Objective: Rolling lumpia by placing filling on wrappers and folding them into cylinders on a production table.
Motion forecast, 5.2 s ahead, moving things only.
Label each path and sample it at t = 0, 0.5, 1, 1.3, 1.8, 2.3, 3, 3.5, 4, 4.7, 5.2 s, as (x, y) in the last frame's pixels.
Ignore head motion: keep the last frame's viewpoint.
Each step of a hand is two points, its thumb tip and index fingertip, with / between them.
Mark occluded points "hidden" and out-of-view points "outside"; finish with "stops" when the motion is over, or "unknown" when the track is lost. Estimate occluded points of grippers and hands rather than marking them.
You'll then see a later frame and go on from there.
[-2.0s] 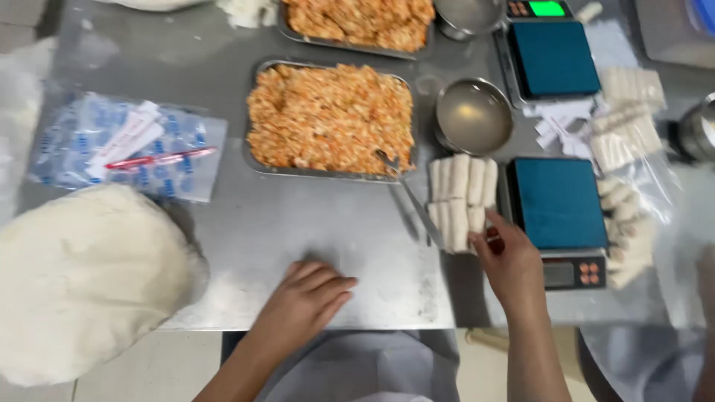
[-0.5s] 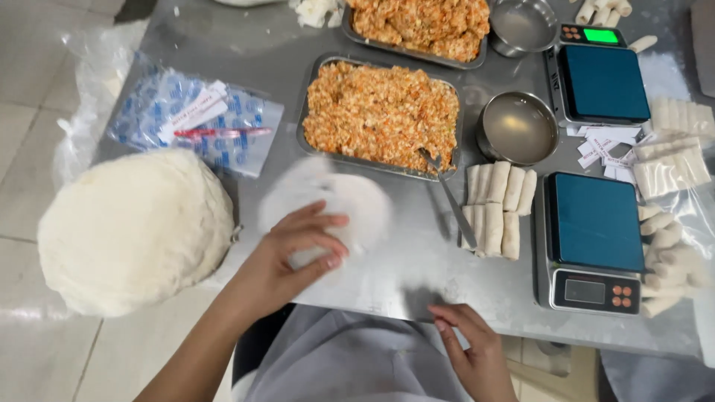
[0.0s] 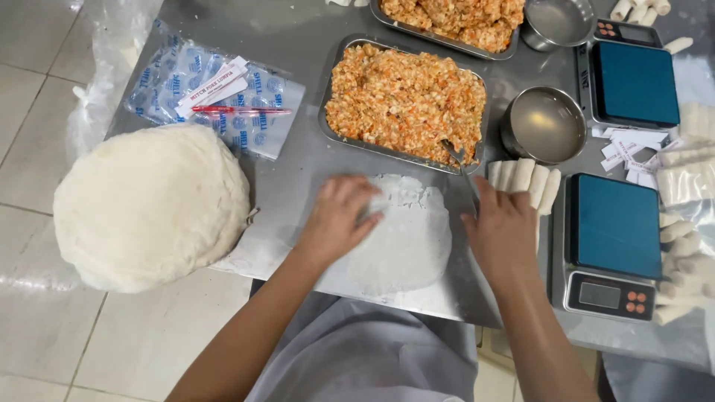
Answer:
metal fork: (467, 182) (480, 164) (490, 163) (518, 173) (485, 172) (468, 166) (397, 248) (430, 167) (423, 215) (445, 253) (473, 200)
single lumpia wrapper: (393, 234) (453, 280) (394, 243) (392, 249) (365, 197) (367, 223) (367, 223) (367, 223) (367, 223) (356, 245) (360, 234)
left hand: (381, 218)/(380, 193) (452, 262)/(448, 259) (336, 263)/(345, 251) (330, 253)/(330, 232) (395, 221)/(388, 210) (357, 291)/(355, 275) (346, 276)/(348, 281) (383, 213)/(370, 183) (377, 228)/(381, 208) (352, 312)/(348, 311) (354, 253)/(356, 242)
right hand: (467, 217)/(479, 181) (511, 207)/(495, 174) (520, 210)/(510, 180) (549, 209)/(534, 183) (510, 201)/(495, 183) (493, 188)/(476, 167) (439, 278)/(417, 252) (459, 201)/(441, 174) (462, 240)/(442, 225) (482, 280)/(449, 252) (364, 257)/(359, 242)

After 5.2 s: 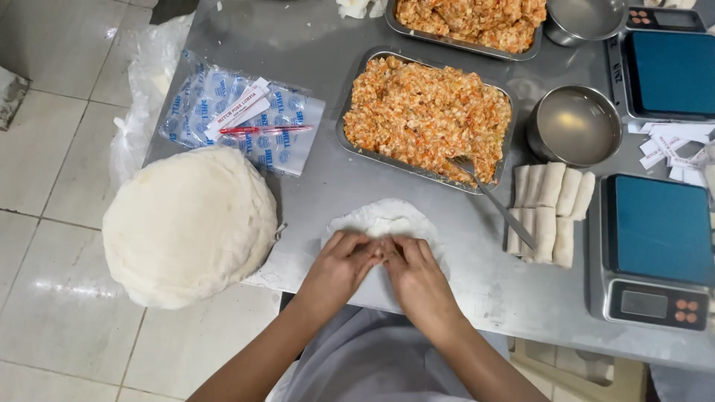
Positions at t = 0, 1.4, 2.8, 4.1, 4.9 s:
single lumpia wrapper: (382, 243) (401, 240) (393, 240) (391, 267) (386, 264)
left hand: (378, 260)/(379, 249) (383, 269)/(395, 268) (372, 275)/(400, 263) (382, 299)/(385, 284) (376, 272)/(379, 259)
right hand: (387, 263)/(382, 248) (425, 283)/(419, 245) (537, 167)/(557, 151) (392, 293)/(390, 285) (402, 282)/(400, 267)

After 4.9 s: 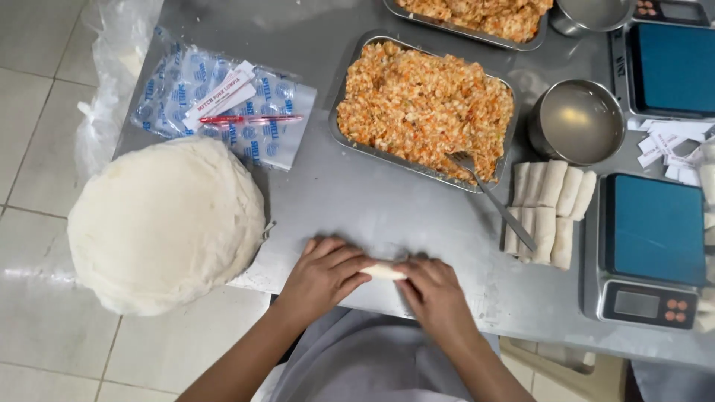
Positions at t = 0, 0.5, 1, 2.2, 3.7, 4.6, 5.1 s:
single lumpia wrapper: (383, 271) (385, 255) (412, 291) (564, 238) hidden hidden hidden
left hand: (370, 275)/(373, 260) (362, 260)/(387, 248) (410, 301)/(409, 283) (507, 264)/(512, 211) (255, 246)/(202, 196) (229, 253)/(208, 207) (190, 211)/(172, 188)
right hand: (396, 283)/(394, 268) (410, 279)/(390, 250) (420, 303)/(416, 269) (566, 263)/(585, 233) (446, 287)/(428, 279) (442, 284)/(423, 277) (439, 286)/(420, 277)

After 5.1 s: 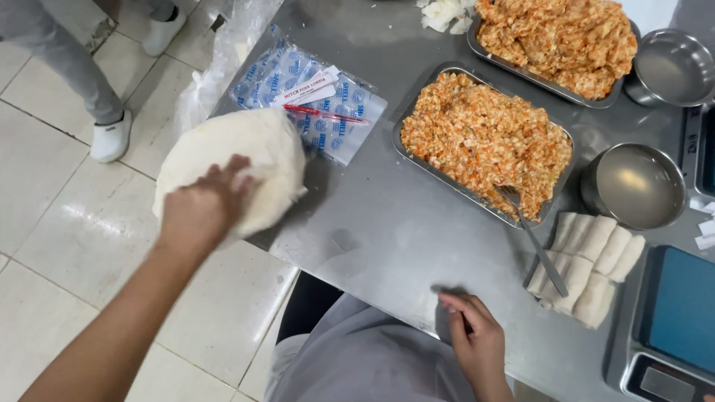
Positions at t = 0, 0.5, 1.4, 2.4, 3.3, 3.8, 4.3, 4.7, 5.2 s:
stack of round wrappers: (229, 176) (370, 288) (380, 288) (422, 282) (455, 300) (431, 287) (419, 294) (414, 305) (420, 318)
smaller stack of round wrappers: hidden hidden hidden (327, 245) (219, 187) (261, 209) stops
left hand: (254, 180)/(244, 159) (372, 309)/(383, 291) (372, 297)/(377, 254) (306, 245)/(327, 243) (172, 192)/(169, 217) (447, 341)/(461, 293) (420, 324)/(432, 292) (370, 265)/(376, 281) (200, 243)/(213, 196)
right hand: (456, 310)/(439, 296) (392, 381)/(391, 307) (388, 330)/(393, 294) (436, 340)/(430, 299) (467, 356)/(483, 319) (524, 391)/(465, 307) (492, 366)/(451, 309) (424, 353)/(440, 320) (453, 364)/(453, 330)

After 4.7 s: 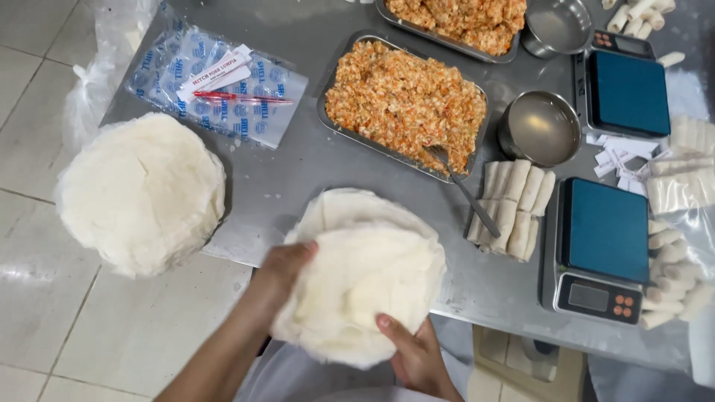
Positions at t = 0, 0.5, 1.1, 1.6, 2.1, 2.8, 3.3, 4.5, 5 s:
stack of round wrappers: (363, 274) (374, 289) (372, 246) (370, 257) (371, 263) (393, 259) (370, 261) (372, 265) (349, 237)
left hand: (316, 245)/(325, 260) (118, 254)/(129, 202) (403, 334)/(385, 247) (374, 282)/(382, 256) (355, 258)/(370, 265) (41, 217)/(73, 218) (390, 318)/(371, 239) outside (371, 282)/(378, 259)
right hand: (380, 318)/(394, 285) (412, 324)/(410, 294) (413, 327)/(392, 254) (409, 301)/(400, 268) (393, 302)/(395, 268) (426, 296)/(429, 268) (413, 313)/(410, 318) (414, 296)/(417, 263) (413, 297)/(381, 271)

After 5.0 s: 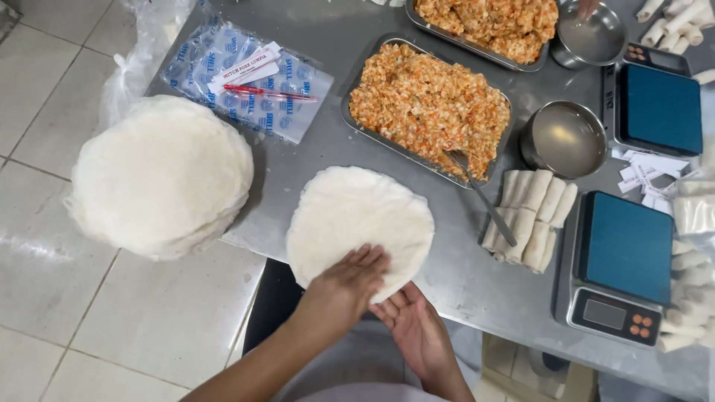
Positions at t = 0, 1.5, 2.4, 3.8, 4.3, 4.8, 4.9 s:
stack of round wrappers: (360, 234) (391, 261) (369, 247) (380, 242) (375, 236) stops
left hand: (380, 281)/(388, 258) (251, 206)/(271, 201) (364, 241)/(360, 265) (7, 150)/(8, 110) (401, 285)/(395, 244) (410, 262)/(399, 230) (398, 237)/(391, 232)
right hand: (421, 298)/(391, 270) (439, 289)/(430, 277) (402, 276)/(412, 244) (425, 253)/(423, 239) (412, 290)/(408, 277) (412, 255)/(412, 240) (416, 251)/(415, 235)

